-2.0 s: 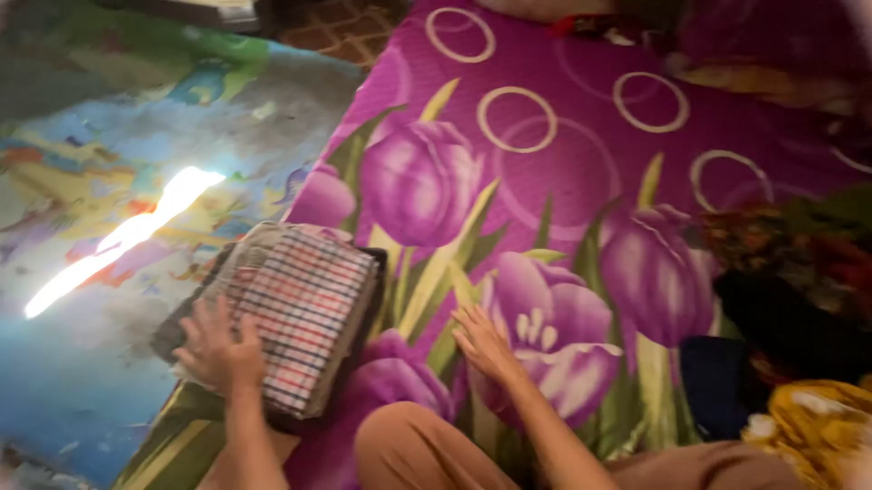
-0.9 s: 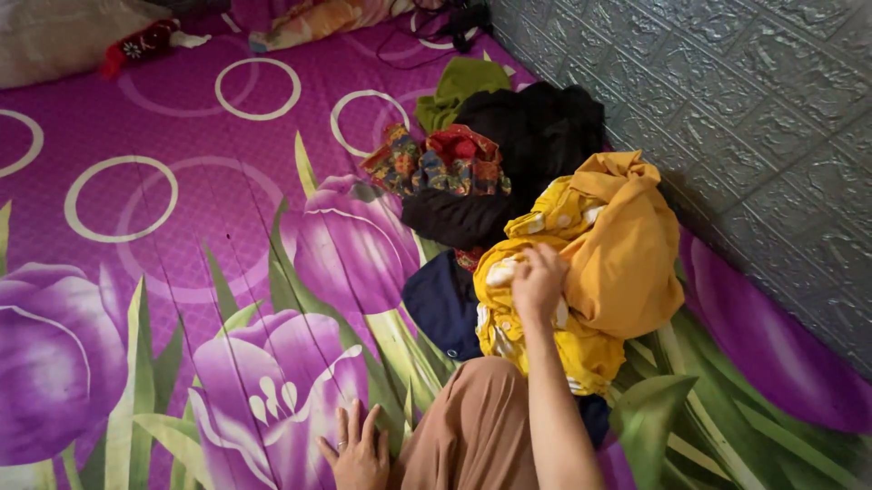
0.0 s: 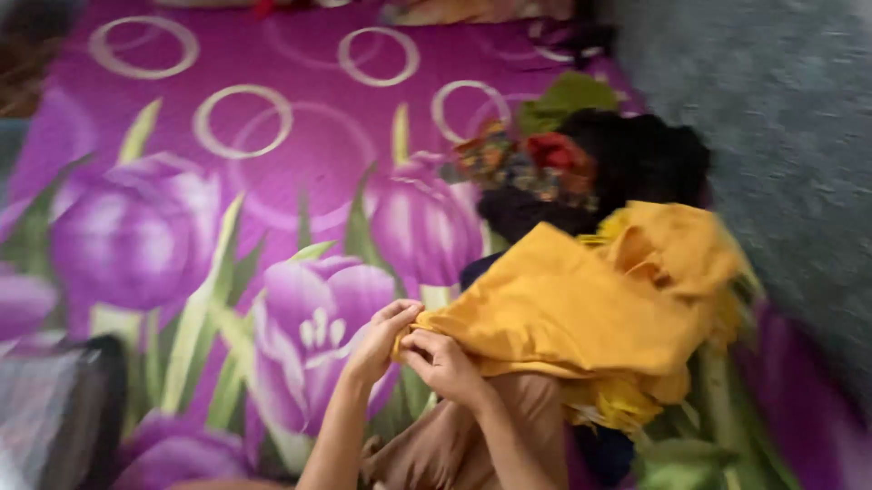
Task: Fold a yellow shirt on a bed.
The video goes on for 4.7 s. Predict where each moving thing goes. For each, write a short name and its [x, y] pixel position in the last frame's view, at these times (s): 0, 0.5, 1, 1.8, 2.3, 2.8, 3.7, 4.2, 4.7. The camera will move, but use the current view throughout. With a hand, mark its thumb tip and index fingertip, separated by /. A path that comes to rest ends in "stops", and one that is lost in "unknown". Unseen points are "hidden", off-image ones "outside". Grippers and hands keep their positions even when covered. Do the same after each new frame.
yellow T-shirt with black lettering: [586, 306] [398, 319] [383, 328] [374, 359] [326, 321] [367, 359] [374, 344] [358, 351] [360, 351]
left hand: [413, 306]/[421, 308] [169, 323]/[177, 318] [245, 338]/[238, 320] [334, 377]/[314, 355] [321, 395]/[291, 386] [295, 406]/[297, 408] [281, 365]/[276, 365] [148, 385]/[213, 376] [198, 343]/[209, 344]
right hand: [399, 354]/[398, 351] [471, 335]/[476, 312] [422, 309]/[422, 293] [418, 275]/[415, 262] [373, 339]/[377, 298] [459, 308]/[459, 308] [446, 314]/[443, 304] [471, 280]/[461, 266] [498, 240]/[493, 240]

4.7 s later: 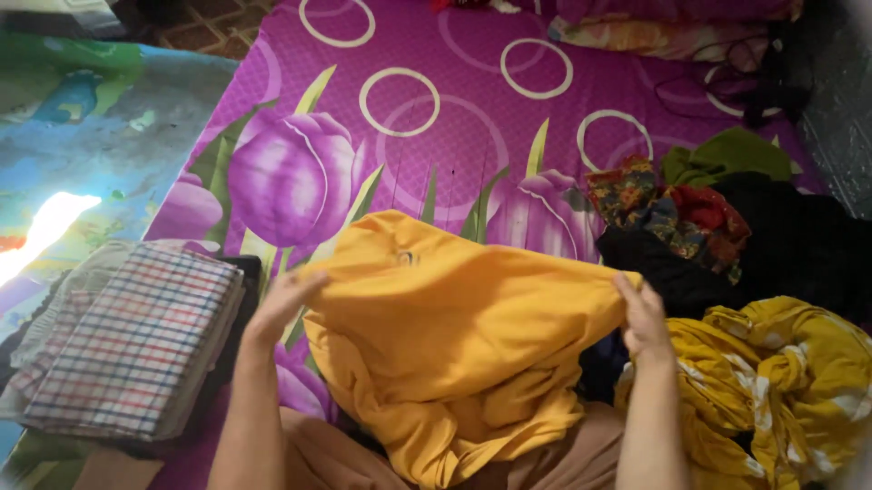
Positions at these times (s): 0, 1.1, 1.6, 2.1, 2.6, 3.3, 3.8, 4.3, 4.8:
yellow T-shirt with black lettering: [456, 340] [452, 314] [448, 319] [467, 320] [445, 299] [459, 319] [464, 316] [436, 304] [436, 287]
left hand: [322, 284]/[328, 288] [240, 217]/[242, 204] [317, 189]/[322, 182] [254, 193]/[242, 170] [247, 193]/[218, 150] [264, 256]/[255, 251] [278, 198]/[279, 207] [315, 253]/[289, 240] [339, 347]/[340, 331]
right hand: [622, 277]/[614, 276] [698, 249]/[708, 253] [614, 235]/[619, 233] [686, 253]/[698, 250] [681, 247]/[690, 236] [679, 297]/[682, 300] [697, 248]/[702, 248] [563, 272]/[571, 260] [574, 349]/[575, 361]

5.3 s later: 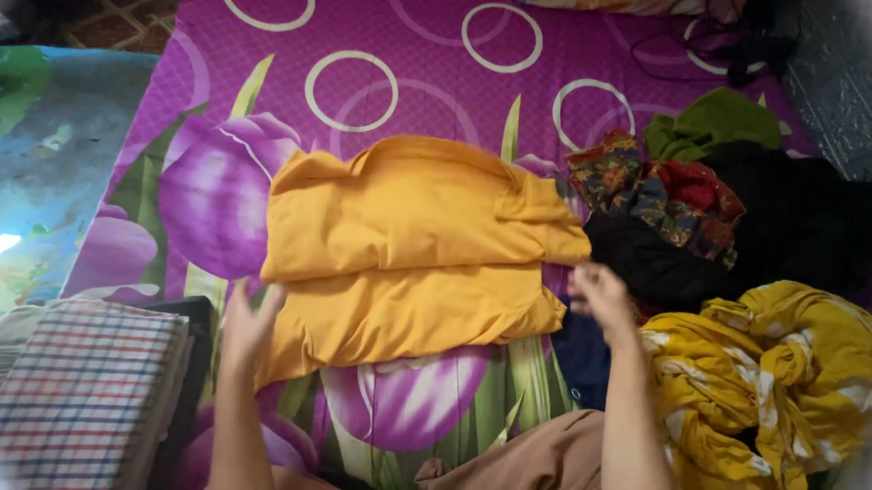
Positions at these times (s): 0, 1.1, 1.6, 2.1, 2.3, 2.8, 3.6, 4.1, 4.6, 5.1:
yellow T-shirt with black lettering: [416, 256] [421, 270] [422, 269] [419, 275] stops
left hand: [281, 290]/[246, 277] [257, 354]/[228, 345] [228, 353]/[212, 342] [202, 344]/[196, 349] [203, 352]/[181, 350] [420, 348]/[402, 315] [418, 346]/[393, 313] [416, 347]/[394, 313] [417, 344]/[402, 315] [441, 363]/[431, 340]
right hand: [580, 275]/[579, 273] [597, 332]/[597, 319] [592, 348]/[605, 327] [624, 343]/[622, 339] [613, 348]/[611, 338] [453, 293]/[456, 291] [418, 319]/[421, 318] [492, 293]/[492, 298] [439, 302]/[441, 301] [481, 301]/[483, 300]

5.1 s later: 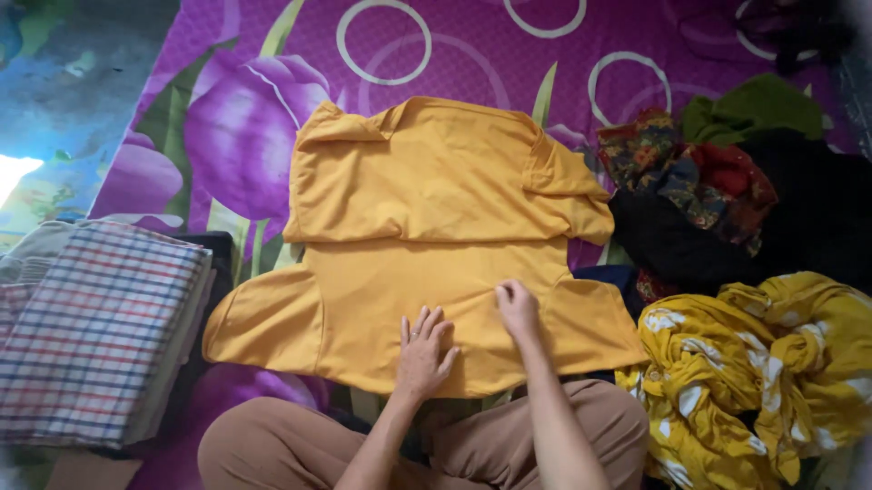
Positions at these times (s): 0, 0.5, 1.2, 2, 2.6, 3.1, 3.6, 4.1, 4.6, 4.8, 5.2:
yellow T-shirt with black lettering: [436, 252] [437, 257] [445, 260] [446, 285] [454, 275] [451, 256] [446, 271] [442, 280] [445, 278] [446, 282] [457, 302]
left hand: [457, 348]/[448, 323] [466, 348]/[463, 341] [509, 343]/[508, 342] [520, 313]/[527, 310] [338, 195]/[331, 187] [317, 136]/[301, 114] [376, 268]/[358, 247] [383, 317]/[371, 286] [266, 372]/[232, 366] [247, 361]/[238, 354] [317, 371]/[316, 351]
right hand: [500, 286]/[501, 286] [599, 303]/[593, 299] [679, 341]/[675, 335] [610, 287]/[618, 268] [563, 200]/[574, 206] [573, 191]/[588, 171] [526, 276]/[525, 266] [515, 316]/[530, 287] [609, 353]/[634, 346] [618, 361]/[642, 354] [594, 379]/[608, 359]

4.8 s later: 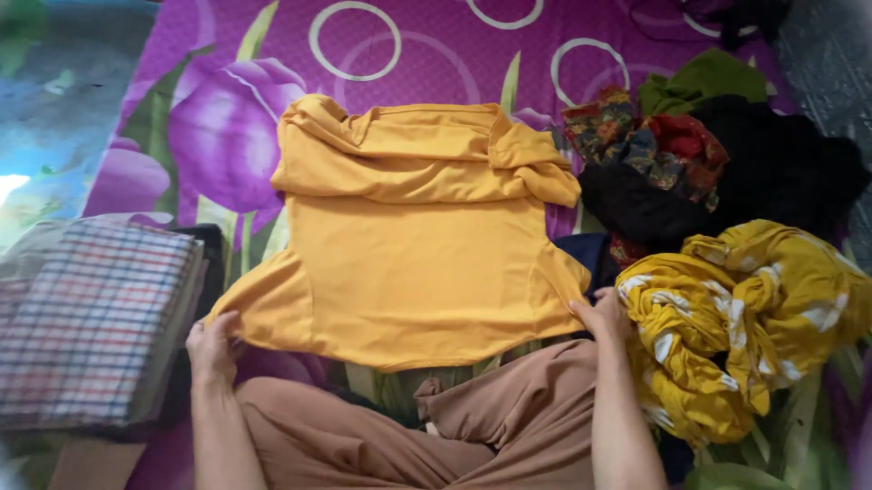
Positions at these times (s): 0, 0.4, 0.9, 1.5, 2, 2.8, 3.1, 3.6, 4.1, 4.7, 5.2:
yellow T-shirt with black lettering: [416, 238] [424, 251] [425, 259] [424, 242] [436, 234] [436, 182] [439, 193] [434, 145] [430, 234] [426, 244] [422, 240]
left hand: [238, 313]/[229, 309] [301, 316]/[299, 298] [381, 382]/[382, 370] [409, 303]/[394, 271] [374, 164]/[361, 142] [245, 78]/[243, 74] [242, 68]/[260, 57] [191, 22]/outside [239, 250]/[258, 232] [249, 267]/[244, 257] [190, 311]/[188, 301]
right hand: [575, 301]/[596, 294] [548, 309]/[559, 290] [507, 362]/[504, 354] [452, 299]/[470, 270] [494, 178]/[510, 160] [662, 72]/[648, 62] [651, 71]/[634, 59] [725, 58]/[701, 46] [601, 252]/[616, 242] [592, 282]/[608, 270] [618, 299]/[635, 281]

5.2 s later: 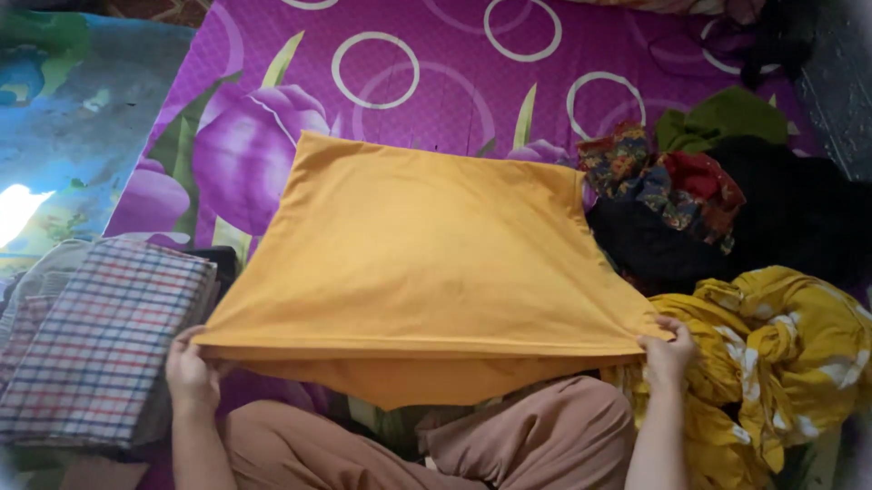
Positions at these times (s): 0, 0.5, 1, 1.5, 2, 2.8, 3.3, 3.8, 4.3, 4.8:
yellow T-shirt with black lettering: [433, 269] [430, 277] [433, 283] [443, 266] [444, 239] [440, 239] [441, 229] [441, 247] [431, 271] [437, 285]
left hand: [192, 337]/[190, 327] [197, 389]/[205, 365] [414, 389]/[417, 376] [313, 195]/[299, 189] [310, 177]/[323, 182] [317, 163]/[320, 167] [433, 187]/[426, 164] [347, 179]/[334, 158] [282, 233]/[277, 240] [282, 277]/[270, 269]
right hand: [640, 339]/[660, 320] [637, 355]/[653, 336] [509, 369]/[507, 360] [585, 196]/[588, 200] [568, 202]/[567, 207] [576, 170]/[584, 165] [445, 191]/[444, 170] [545, 190]/[551, 173] [592, 239]/[598, 237] [607, 282]/[612, 282]

